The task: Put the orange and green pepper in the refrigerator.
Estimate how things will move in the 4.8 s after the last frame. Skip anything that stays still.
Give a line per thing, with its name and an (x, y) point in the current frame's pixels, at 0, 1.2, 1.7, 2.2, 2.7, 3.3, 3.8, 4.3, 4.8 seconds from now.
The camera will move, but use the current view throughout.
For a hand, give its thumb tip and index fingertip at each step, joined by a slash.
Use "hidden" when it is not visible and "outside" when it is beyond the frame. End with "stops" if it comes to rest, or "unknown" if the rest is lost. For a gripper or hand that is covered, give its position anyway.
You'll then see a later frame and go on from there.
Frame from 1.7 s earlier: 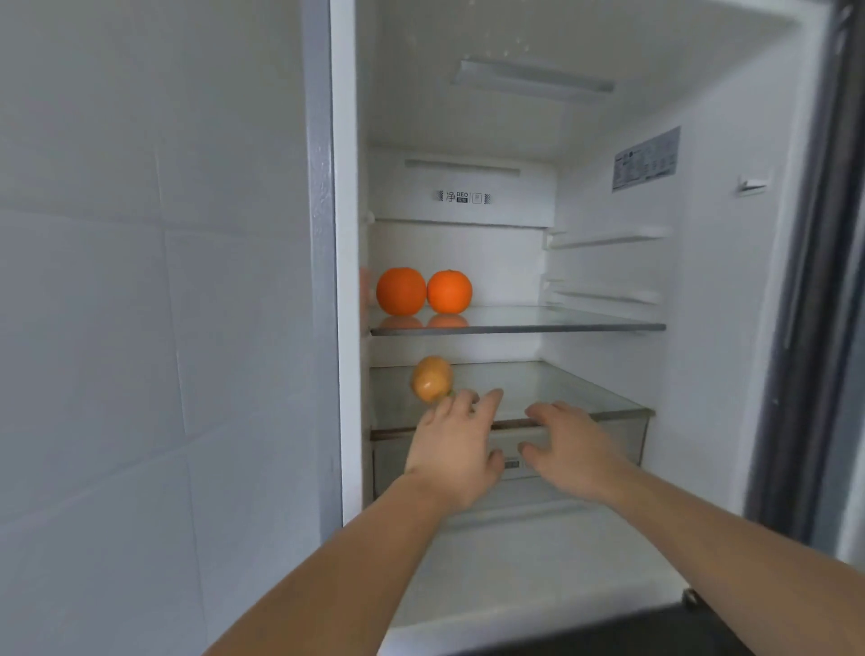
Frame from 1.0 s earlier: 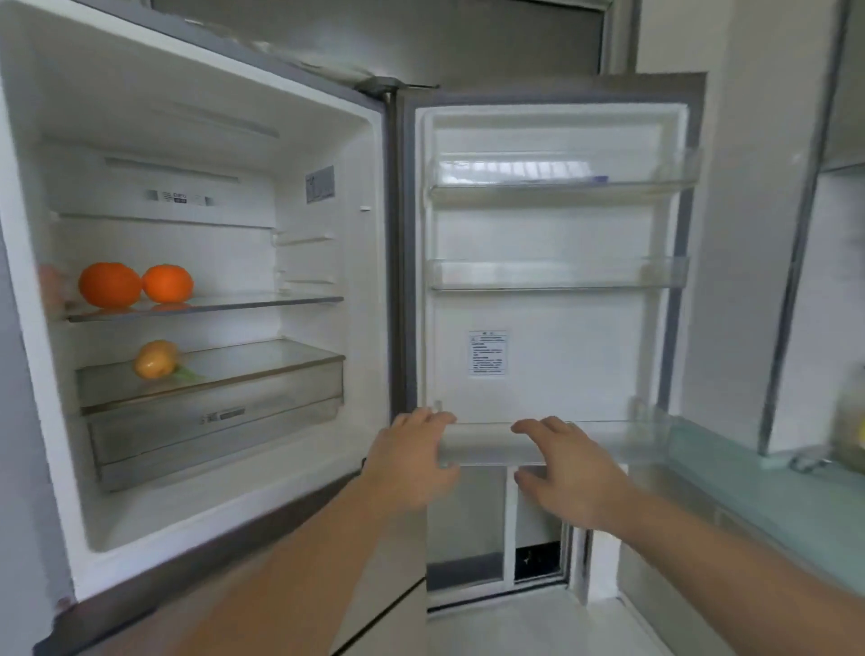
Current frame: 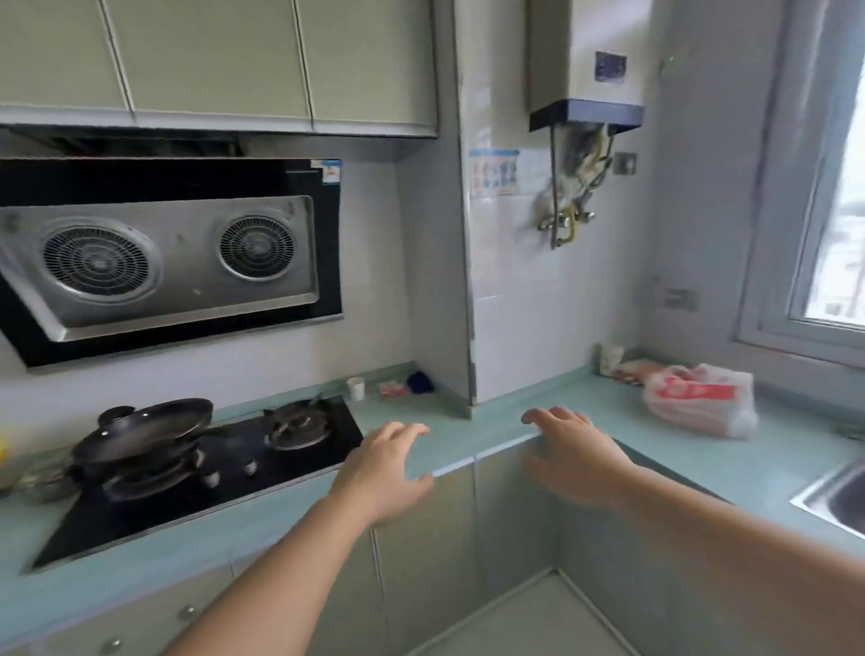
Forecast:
left hand: (434, 470)/(431, 422) (771, 466)/(760, 417) (658, 390)/(662, 363) (661, 364)/(665, 345) (685, 349)/(685, 336) (688, 365)/(694, 361) (685, 389)/(694, 398) (675, 406)/(693, 403) (682, 405)/(693, 403)
right hand: (523, 451)/(518, 408) outside (741, 398)/(751, 370) (721, 368)/(729, 350) (726, 352)/(731, 344) (711, 360)/(718, 356) (699, 384)/(689, 386) (690, 405)/(699, 401) (704, 387)/(718, 377)

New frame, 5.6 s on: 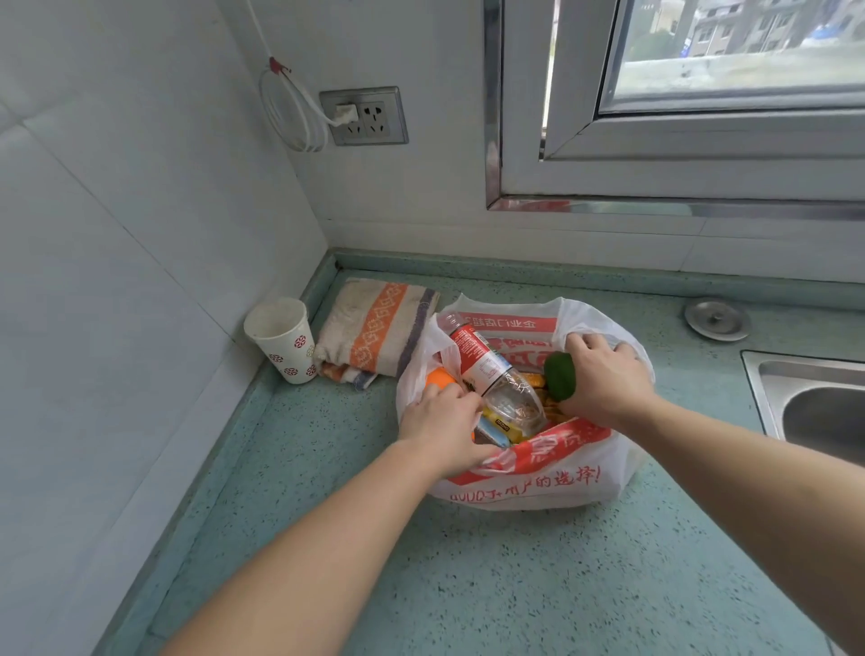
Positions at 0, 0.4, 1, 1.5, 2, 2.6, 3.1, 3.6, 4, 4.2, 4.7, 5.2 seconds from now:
orange: hidden (459, 432) (448, 439) (442, 439) (434, 355) (524, 397) hidden hidden hidden hidden hidden hidden
green bell pepper: (561, 376) (559, 382) (507, 421) (500, 417) (517, 399) outside hidden hidden hidden hidden hidden hidden
left hand: (503, 445)/(479, 401) (464, 440)/(470, 396) (430, 454)/(458, 407) (425, 448)/(451, 394) (463, 395)/(419, 319) (553, 336)/(521, 335) unknown
right hand: (562, 403)/(566, 348) (551, 403)/(571, 353) (505, 437)/(488, 380) (488, 442)/(499, 373) (508, 411)/(520, 351) (748, 494)/(832, 371) unknown

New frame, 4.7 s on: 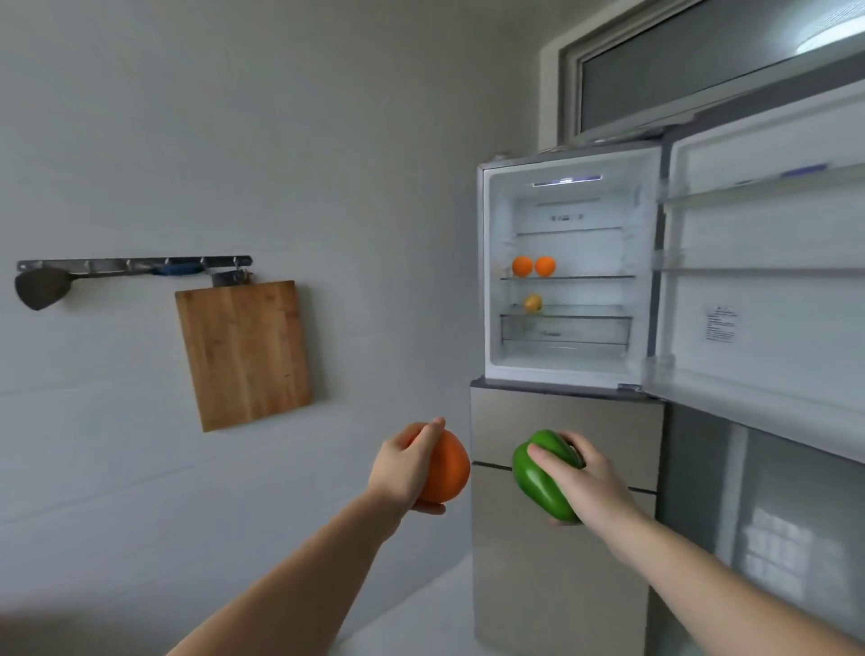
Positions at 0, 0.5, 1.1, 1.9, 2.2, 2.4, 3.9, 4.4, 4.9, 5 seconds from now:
orange: (439, 467) (462, 377) (504, 323) (522, 262) stops
green bell pepper: (547, 475) (521, 383) (546, 330) (557, 301) stops
left hand: (442, 417)/(442, 429) (462, 342)/(466, 352) (501, 311)/(503, 305) (527, 267)/(523, 250) (527, 271)/(529, 253) (528, 272)/(530, 257) (530, 267)/(529, 256) (549, 292)/(551, 283) (548, 334)/(556, 319) (557, 334)/(566, 318)
right hand: (527, 448)/(537, 443) (507, 359)/(517, 358) (537, 315)/(545, 312) (547, 300)/(563, 290) (545, 300)/(559, 293) (549, 302)/(563, 292) (551, 301)/(562, 287) (556, 304)/(562, 287) (566, 332)/(576, 310) (575, 329)/(586, 305)

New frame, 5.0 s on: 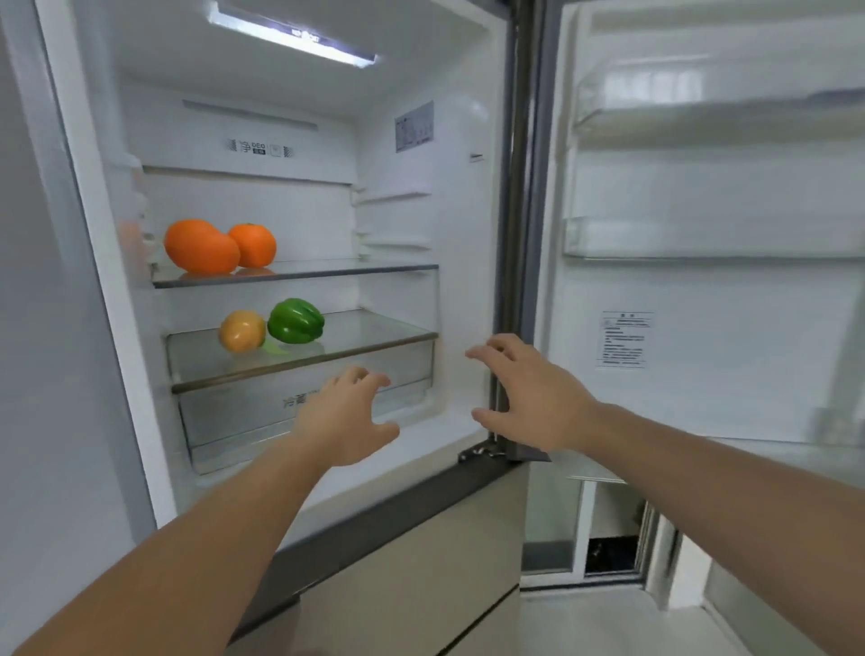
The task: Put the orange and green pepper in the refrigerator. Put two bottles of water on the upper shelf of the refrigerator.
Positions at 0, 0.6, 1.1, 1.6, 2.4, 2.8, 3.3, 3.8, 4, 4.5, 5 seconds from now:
left hand: (397, 419)/(391, 371) outside unknown
right hand: (470, 407)/(465, 342) outside unknown

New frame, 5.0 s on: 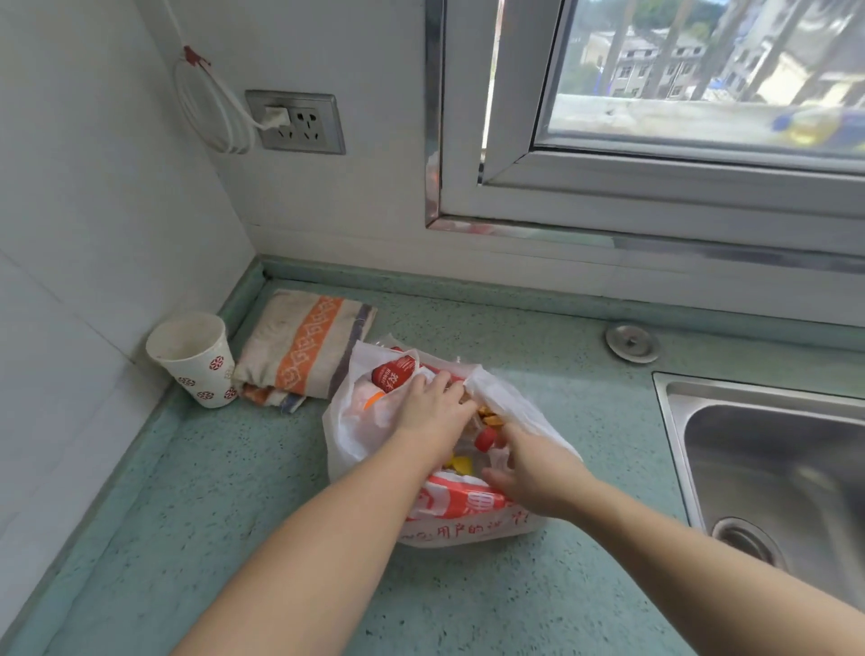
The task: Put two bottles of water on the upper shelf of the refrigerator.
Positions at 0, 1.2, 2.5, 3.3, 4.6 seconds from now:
red-capped water bottle: (409, 380) (361, 401) (633, 458) hidden hidden
red-capped water bottle: (497, 459) (450, 535) outside hidden hidden
left hand: (447, 432)/(476, 388) (390, 379)/(360, 361) (796, 318)/(684, 284) unknown
right hand: (476, 463)/(488, 445) (452, 573)/(459, 512) outside/(788, 424) unknown

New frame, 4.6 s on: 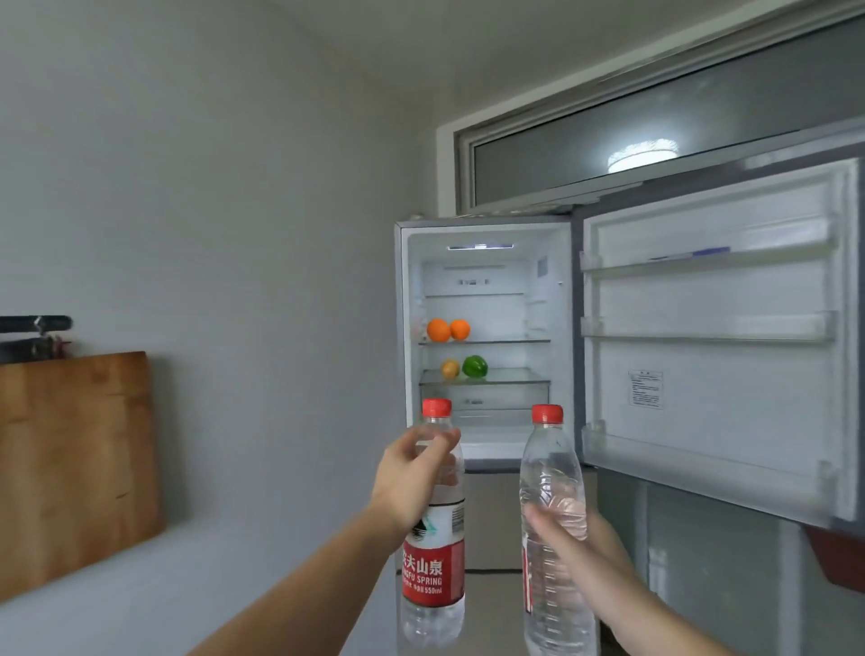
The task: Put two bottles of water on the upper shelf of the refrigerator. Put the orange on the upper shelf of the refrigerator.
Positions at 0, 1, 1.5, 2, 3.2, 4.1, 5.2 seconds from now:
red-capped water bottle: (434, 525) (461, 386) (455, 351) (479, 307) (490, 309) (471, 309) hidden
red-capped water bottle: (554, 533) (498, 383) (483, 353) (505, 301) (515, 308) (487, 309) hidden
left hand: (455, 431)/(454, 441) (468, 353)/(467, 360) (465, 320)/(467, 326) (487, 278)/(482, 280) (500, 297)/(481, 284) (482, 348)/(486, 334) outside
right hand: (526, 508)/(526, 514) (487, 386)/(494, 383) (480, 347)/(489, 349) (495, 294)/(508, 293) (504, 311)/(522, 308) (496, 353)/(505, 334) outside

